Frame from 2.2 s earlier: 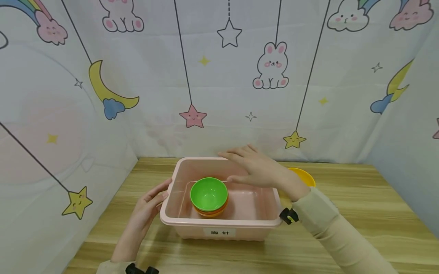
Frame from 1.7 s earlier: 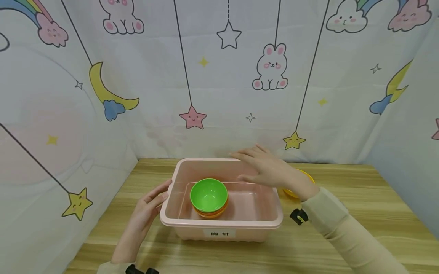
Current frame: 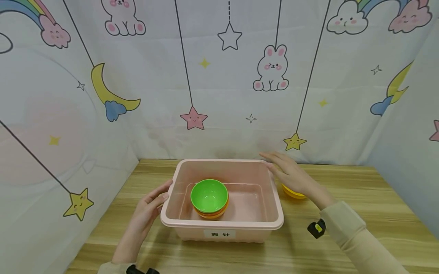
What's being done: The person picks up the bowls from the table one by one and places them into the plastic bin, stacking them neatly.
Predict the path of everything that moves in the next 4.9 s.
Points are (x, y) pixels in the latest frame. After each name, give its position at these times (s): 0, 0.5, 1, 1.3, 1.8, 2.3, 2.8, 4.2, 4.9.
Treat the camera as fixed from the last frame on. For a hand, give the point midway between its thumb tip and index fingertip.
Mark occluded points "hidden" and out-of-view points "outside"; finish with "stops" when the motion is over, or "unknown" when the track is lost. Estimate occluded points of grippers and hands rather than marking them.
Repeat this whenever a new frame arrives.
right hand: (259, 159) (263, 161) (268, 162) (269, 164) (272, 167) (274, 169) (275, 170) (279, 173) (283, 176)

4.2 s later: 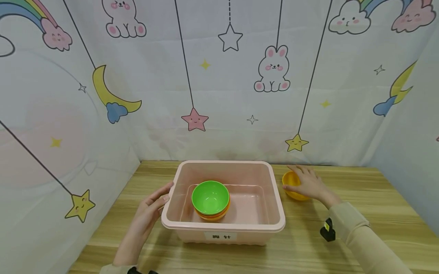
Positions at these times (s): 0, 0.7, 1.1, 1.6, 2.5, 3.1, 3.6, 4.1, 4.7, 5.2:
right hand: (281, 174) (285, 177) (287, 180) (287, 181) (289, 181) (291, 182) (291, 185) (288, 189) (290, 193) (293, 196)

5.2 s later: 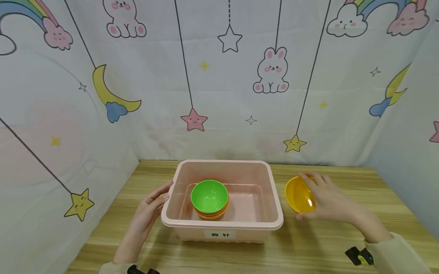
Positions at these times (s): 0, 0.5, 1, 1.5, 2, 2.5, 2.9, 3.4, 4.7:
right hand: (292, 193) (290, 193) (284, 189) (272, 182) (254, 176) (238, 174) (227, 176) (218, 175) (200, 184)

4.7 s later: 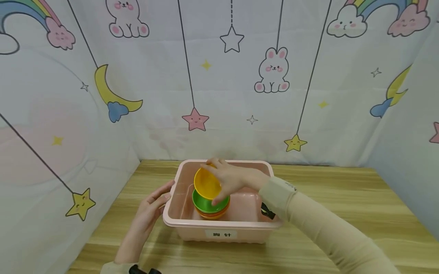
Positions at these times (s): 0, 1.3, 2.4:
yellow plastic bowl: (209, 183) (209, 195) (212, 194)
right hand: (202, 183) (201, 194) (208, 177)

